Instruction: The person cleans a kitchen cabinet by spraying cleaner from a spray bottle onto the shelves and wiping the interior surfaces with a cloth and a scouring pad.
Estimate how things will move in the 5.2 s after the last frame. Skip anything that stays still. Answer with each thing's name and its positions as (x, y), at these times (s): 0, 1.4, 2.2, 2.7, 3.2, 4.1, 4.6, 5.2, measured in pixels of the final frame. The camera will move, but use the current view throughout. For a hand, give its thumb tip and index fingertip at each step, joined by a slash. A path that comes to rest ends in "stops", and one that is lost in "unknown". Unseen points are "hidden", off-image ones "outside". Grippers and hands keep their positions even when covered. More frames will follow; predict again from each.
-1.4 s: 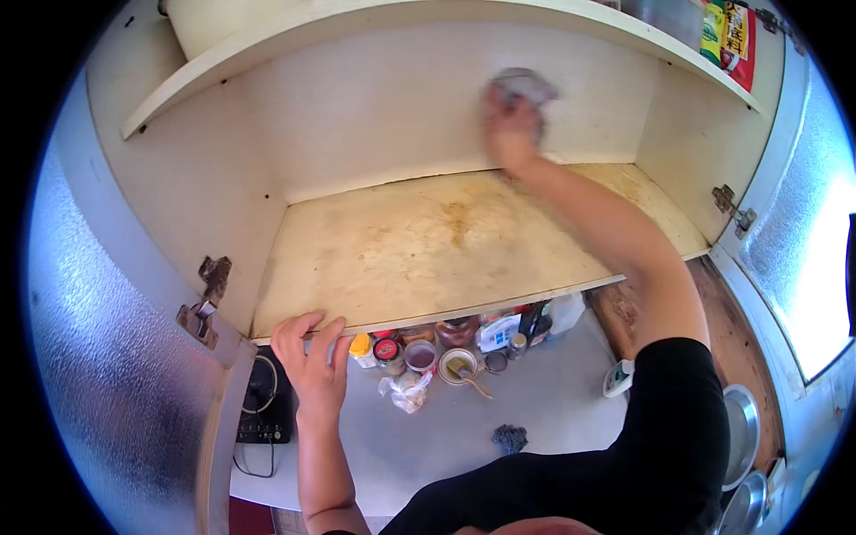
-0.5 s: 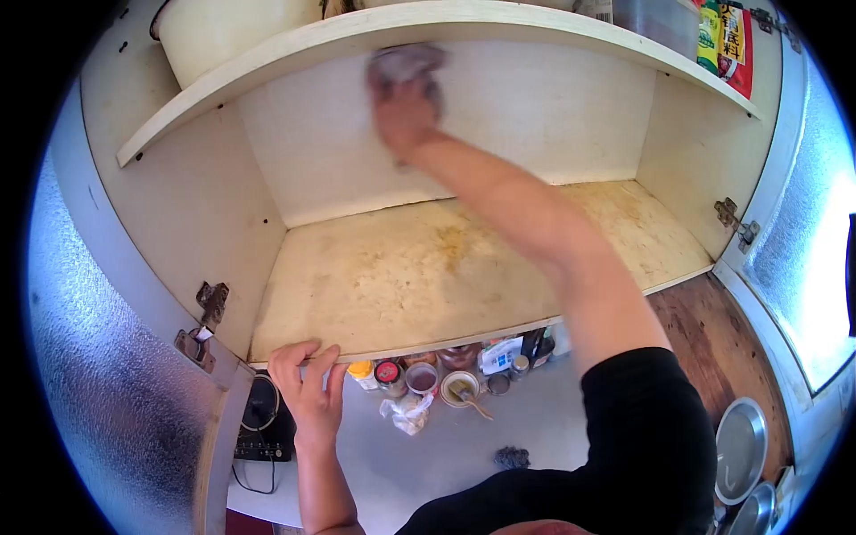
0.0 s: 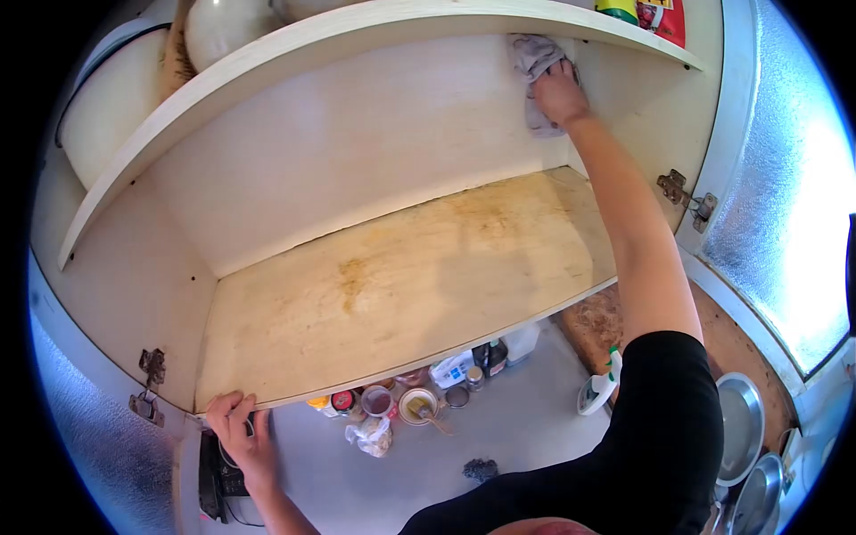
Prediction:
grey-white cleaning cloth: (540, 78) (619, 70) (638, 81) (657, 84) (460, 99) (681, 91) (668, 93) (662, 102)
right hand: (536, 86)/(532, 69) (616, 30)/(603, 21) (648, 41)/(633, 27) (668, 43)/(675, 37) (434, 89)/(451, 35) (659, 68)/(679, 47) (640, 73)/(653, 39) (694, 74)/(708, 64)

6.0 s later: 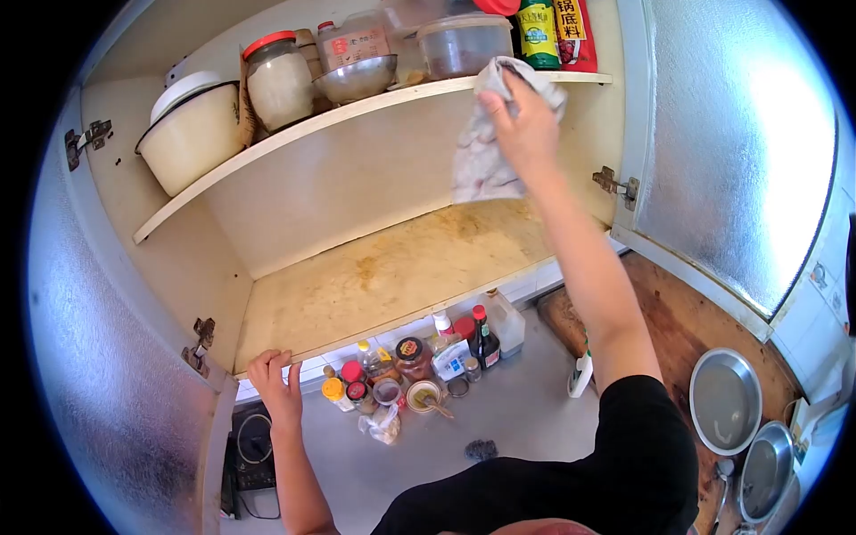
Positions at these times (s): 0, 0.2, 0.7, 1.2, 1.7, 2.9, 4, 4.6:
grey-white cleaning cloth: (498, 131) (544, 114) (534, 123) (519, 125) (477, 115) (421, 142) (196, 242) (254, 195)
right hand: (494, 95)/(514, 71) (521, 78)/(546, 64) (512, 76)/(530, 57) (501, 79)/(517, 59) (442, 85)/(458, 61) (386, 94)/(397, 70) (158, 225)/(157, 203) (247, 200)/(239, 188)

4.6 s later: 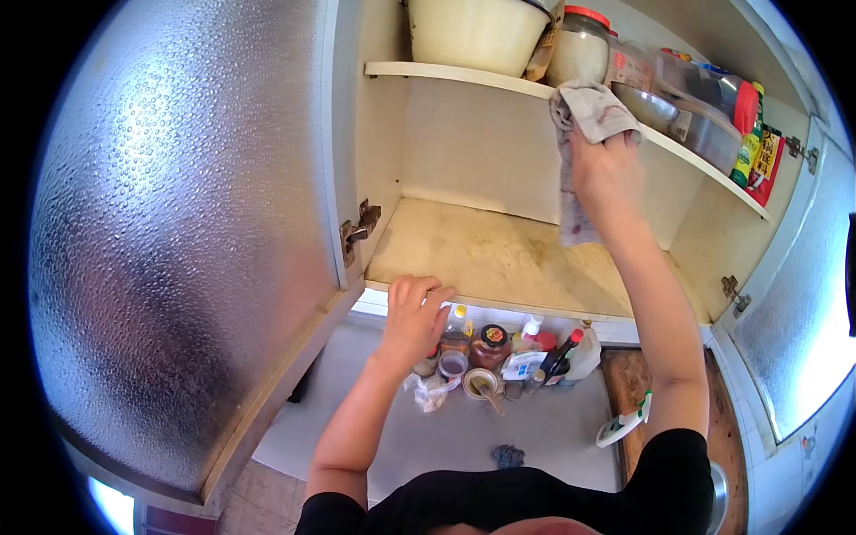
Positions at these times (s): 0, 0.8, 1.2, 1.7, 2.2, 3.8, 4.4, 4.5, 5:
grey-white cleaning cloth: (588, 144) (351, 203) (362, 196) (396, 144) (392, 134) (405, 105) (425, 125) (433, 128) (627, 159)
left hand: (443, 311)/(449, 292) (443, 321)/(451, 299) (447, 403)/(454, 392) (395, 451)/(398, 446) (400, 437)/(403, 431) (373, 460)/(374, 455) (406, 453)/(409, 449) (416, 454)/(417, 451) (434, 443)/(438, 438)
right hand: (575, 141)/(575, 126) (347, 162)/(354, 117) (356, 162)/(358, 125) (383, 127)/(384, 107) (379, 123)/(375, 98) (405, 81)/(393, 91) (417, 115)/(417, 91) (440, 123)/(432, 97) (649, 152)/(635, 136)

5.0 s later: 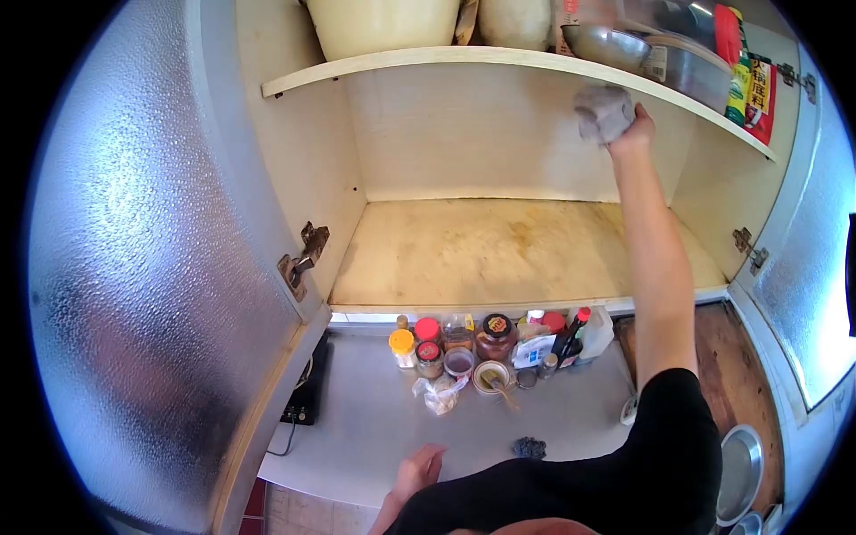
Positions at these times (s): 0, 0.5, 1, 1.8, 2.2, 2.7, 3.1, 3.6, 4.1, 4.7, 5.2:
grey-white cleaning cloth: (603, 114) (424, 105) (467, 101) (678, 180) (741, 182) (762, 194) (763, 179) (731, 178) (752, 183) (695, 151) (771, 168)
left hand: (440, 456)/(443, 451) (438, 468)/(442, 464) (473, 456)/(477, 453) (498, 454)/(500, 451) (515, 455)/(517, 451) (522, 452)/(524, 447) (509, 453)/(512, 449) (511, 452)/(512, 450) (501, 456)/(503, 454) (524, 449)/(526, 445) (519, 447)/(523, 443)
right hand: (628, 102)/(608, 86) (474, 73)/(444, 62) (540, 70)/(504, 56) (710, 147)/(709, 131) (749, 154)/(749, 145) (766, 163)/(768, 157) (761, 147)/(770, 144) (745, 135)/(752, 123) (748, 133)/(753, 127) (708, 132)/(711, 118) (786, 139)/(789, 133)

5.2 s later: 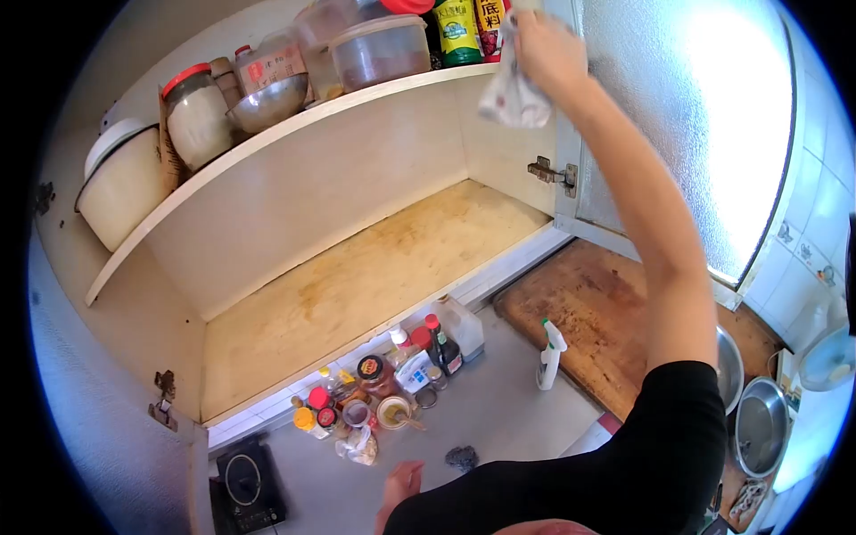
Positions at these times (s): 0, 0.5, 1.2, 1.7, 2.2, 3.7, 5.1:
grey-white cleaning cloth: (516, 80) (554, 127) (548, 154) (545, 133) (545, 136) (495, 121) (468, 224)
left hand: (418, 471)/(420, 467) (420, 460)/(422, 456) (419, 458)/(420, 456) (420, 457)/(422, 455) (417, 459)/(419, 456) (414, 462)/(414, 454) (437, 486)/(413, 470)
right hand: (520, 36)/(523, 27) (549, 93)/(551, 87) (547, 125)/(550, 120) (544, 110)/(550, 109) (543, 112)/(549, 114) (490, 127)/(496, 122) (443, 216)/(455, 216)

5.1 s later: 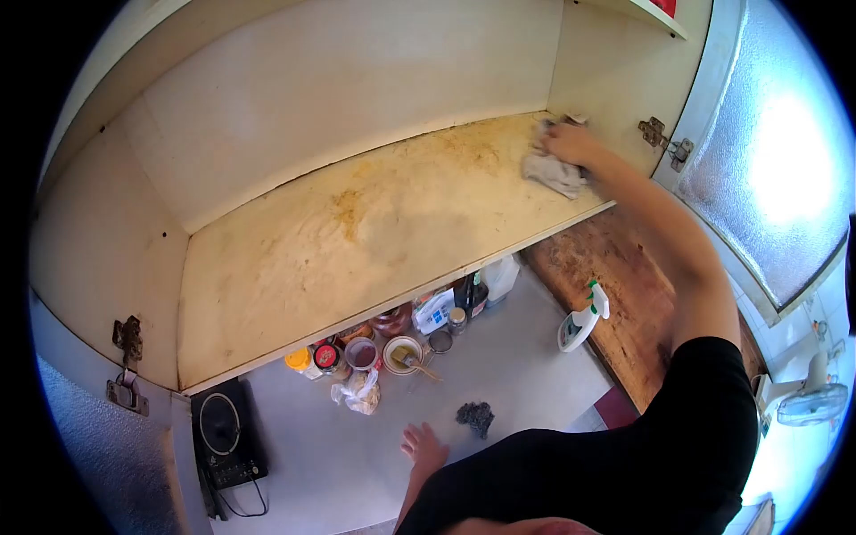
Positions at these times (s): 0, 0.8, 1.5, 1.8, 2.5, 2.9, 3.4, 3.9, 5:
grey-white cleaning cloth: (556, 160) (366, 206) (530, 99) (335, 124) (365, 60) (500, 48) (473, 38) (447, 41) (525, 76)
right hand: (531, 144)/(540, 147) (356, 208)/(374, 202) (531, 67)/(542, 66) (342, 140)/(331, 114) (363, 79)/(361, 51) (480, 51)/(487, 24) (452, 38)/(464, 15) (430, 44)/(437, 25) (524, 86)/(521, 73)

